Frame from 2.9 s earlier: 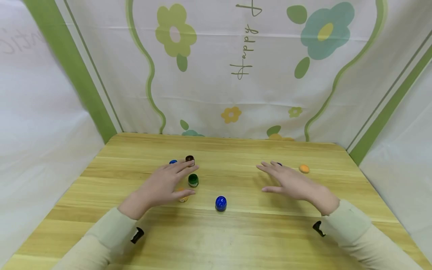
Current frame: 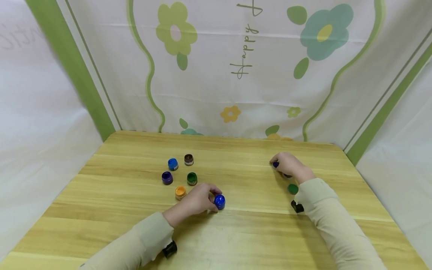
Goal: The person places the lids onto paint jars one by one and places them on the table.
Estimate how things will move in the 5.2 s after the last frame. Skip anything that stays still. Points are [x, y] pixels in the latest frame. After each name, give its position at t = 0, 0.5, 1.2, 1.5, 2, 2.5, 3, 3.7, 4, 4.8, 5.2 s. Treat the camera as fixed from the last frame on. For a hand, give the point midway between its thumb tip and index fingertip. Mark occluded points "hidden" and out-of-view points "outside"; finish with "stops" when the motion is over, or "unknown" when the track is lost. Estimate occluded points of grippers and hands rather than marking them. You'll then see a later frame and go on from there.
dark blue paint jar: [219, 202] [220, 201] [224, 191] [225, 189] [228, 186] [228, 187] [227, 188] [228, 184] [228, 181] stops
purple lid: [276, 164] [276, 165] [275, 166] [270, 167] [262, 168] [268, 172] [273, 176] stops
left hand: [219, 206] [221, 205] [225, 195] [226, 193] [230, 189] [230, 190] [229, 191] [229, 187] [229, 184] [233, 181] [232, 181]
right hand: [274, 166] [275, 166] [273, 168] [268, 168] [260, 172] [265, 174] [271, 179] [276, 176] [287, 175] [313, 203] [310, 203]

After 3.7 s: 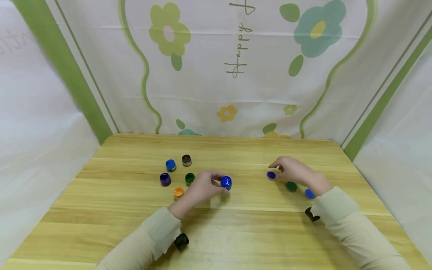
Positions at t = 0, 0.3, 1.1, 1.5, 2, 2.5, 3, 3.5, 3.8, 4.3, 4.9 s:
dark blue paint jar: [225, 183] [226, 180] [229, 178] [228, 178] [228, 176] [229, 176] [231, 178] [233, 179] stops
dark blue lid: [310, 194] [310, 194] [310, 194] [311, 194] [304, 187] [279, 176] [255, 172] [238, 173] [236, 174] stops
left hand: [227, 186] [227, 183] [231, 180] [230, 180] [230, 179] [231, 179] [232, 180] [234, 181] stops
right hand: [274, 173] [284, 173] [311, 200] [309, 200] [301, 192] [276, 182] [252, 177] [236, 179] [233, 180] stops

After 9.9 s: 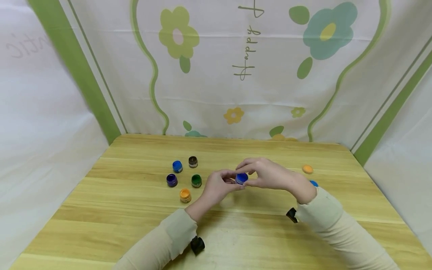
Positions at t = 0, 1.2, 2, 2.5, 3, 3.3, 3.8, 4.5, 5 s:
dark blue paint jar: [241, 181] [242, 182] [242, 182] [242, 182] [239, 179] [240, 178] [247, 175] [257, 167] [261, 167]
dark blue lid: [242, 177] [243, 179] [243, 178] [243, 178] [240, 175] [241, 174] [248, 171] [258, 164] [263, 163]
left hand: [243, 181] [244, 182] [244, 182] [244, 182] [242, 179] [241, 179] [227, 171] [186, 168] [161, 171]
right hand: [240, 181] [240, 184] [239, 183] [240, 185] [238, 181] [238, 180] [244, 173] [256, 166] [261, 165]

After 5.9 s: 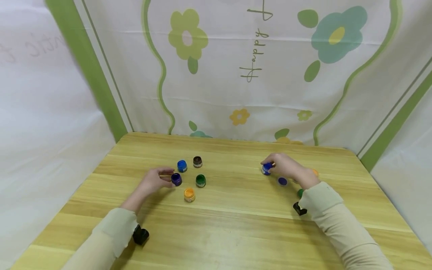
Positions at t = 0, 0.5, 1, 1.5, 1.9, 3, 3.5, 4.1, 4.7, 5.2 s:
purple paint jar: [176, 179] [176, 180] [176, 179] [178, 179] [180, 174] [195, 170] [206, 170] [219, 174] [226, 178] [229, 180]
purple lid: [283, 181] [283, 181] [283, 181] [283, 181] [282, 181] [279, 177] [273, 176] [261, 175] [247, 174] [236, 176]
left hand: [173, 180] [175, 183] [176, 183] [177, 182] [179, 177] [194, 173] [205, 172] [219, 177] [226, 181] [230, 181]
right hand: [266, 167] [268, 168] [277, 169] [282, 180] [279, 183] [276, 180] [270, 179] [258, 179] [243, 178] [232, 180]

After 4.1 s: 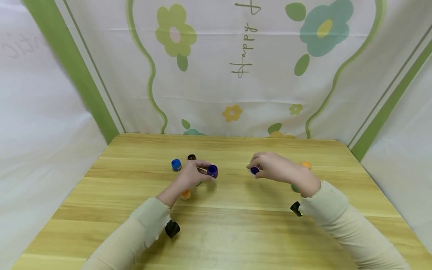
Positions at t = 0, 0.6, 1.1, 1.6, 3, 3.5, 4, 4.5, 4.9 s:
purple paint jar: [213, 172] [220, 175] [223, 177] [225, 178] [231, 179] [233, 180] stops
purple lid: [254, 170] [241, 170] [229, 172] [228, 174] [232, 175] [234, 176] stops
left hand: [213, 174] [221, 178] [225, 178] [227, 179] [234, 181] [235, 181] stops
right hand: [252, 174] [237, 174] [226, 177] [225, 177] [228, 179] [231, 181] stops

